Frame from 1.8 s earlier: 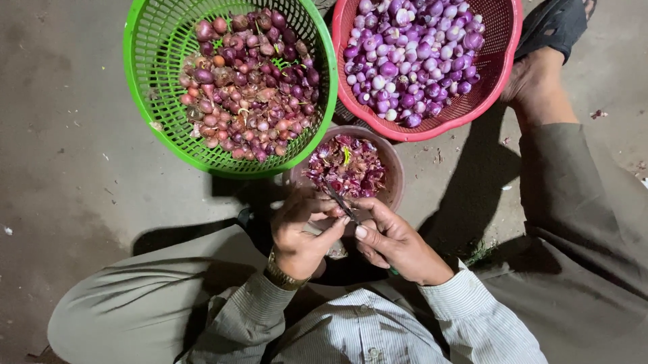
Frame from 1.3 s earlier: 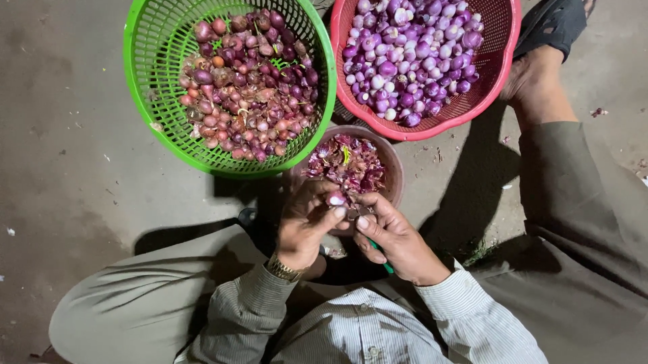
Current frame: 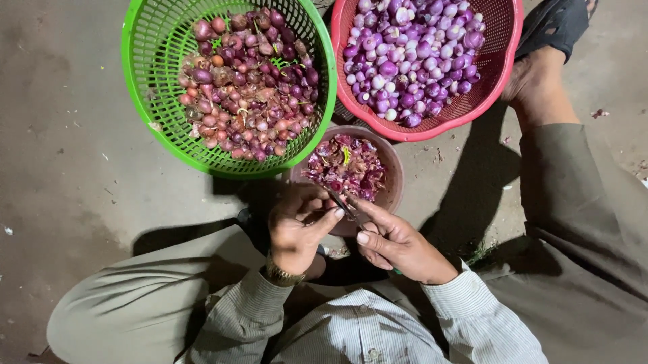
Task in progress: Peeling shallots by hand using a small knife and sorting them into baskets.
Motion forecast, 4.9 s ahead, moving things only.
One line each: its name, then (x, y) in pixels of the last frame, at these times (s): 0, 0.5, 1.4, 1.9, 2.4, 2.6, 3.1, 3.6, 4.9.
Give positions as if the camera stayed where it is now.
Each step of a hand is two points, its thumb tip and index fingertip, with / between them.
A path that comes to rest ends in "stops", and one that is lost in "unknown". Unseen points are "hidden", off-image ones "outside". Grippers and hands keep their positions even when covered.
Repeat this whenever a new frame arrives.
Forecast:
small knife with green handle: (359, 224) (370, 218) (366, 213) (366, 211) (362, 221) (363, 217) (366, 223) (367, 222) (372, 204)
purple shallot: (331, 204) (339, 200) (344, 202) (346, 204) (338, 203) (340, 203) (339, 200) (343, 205) (338, 200)
left hand: (343, 209)/(327, 196) (339, 209)/(332, 195) (333, 206)/(333, 189) (334, 210)/(333, 193) (343, 211)/(332, 193) (338, 210)/(331, 192) (338, 207)/(332, 188) (344, 215)/(336, 195) (332, 205)/(336, 185)
right hand: (364, 237)/(352, 200) (373, 225)/(359, 192) (370, 222)/(361, 192) (369, 220)/(360, 194) (365, 232)/(355, 194) (369, 227)/(358, 195) (372, 233)/(361, 189) (374, 230)/(361, 193) (377, 211)/(372, 184)

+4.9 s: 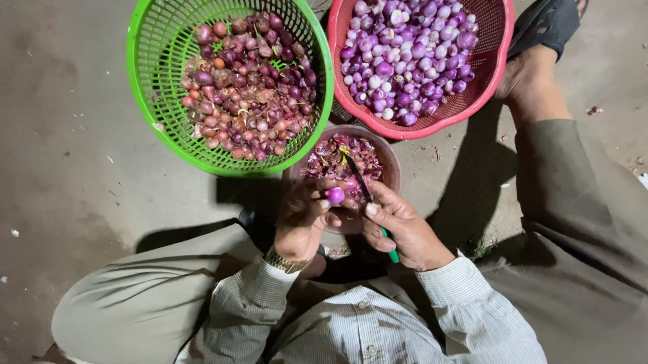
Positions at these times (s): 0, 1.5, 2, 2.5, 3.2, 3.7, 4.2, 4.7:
small knife with green handle: (369, 199) (387, 170) (391, 179) (314, 279) (377, 206) (370, 195) (352, 202) (353, 215)
reddish shallot: hidden hidden hidden hidden hidden hidden (230, 107) (315, 197)
left hand: (330, 199)/(333, 181) (421, 319)/(412, 299) (387, 268)/(386, 242) (342, 203)/(361, 200) (330, 196)/(324, 194) (219, 110)/(212, 97) (236, 111)/(226, 99) (315, 204)/(313, 184)
right hand: (373, 207)/(369, 180) (381, 187)/(378, 191) (377, 188)/(390, 202) (290, 295)/(302, 303) (357, 220)/(364, 212) (352, 216)/(363, 168) (348, 215)/(343, 173) (363, 212)/(344, 188)

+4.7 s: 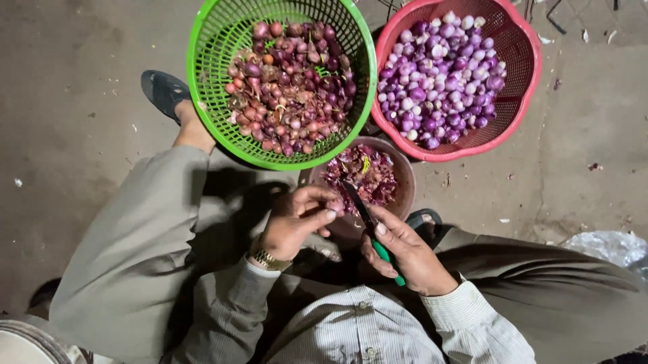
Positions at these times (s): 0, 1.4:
left hand: (334, 213)/(333, 194) (350, 228)/(337, 213)
right hand: (379, 227)/(363, 202) (376, 248)/(366, 209)

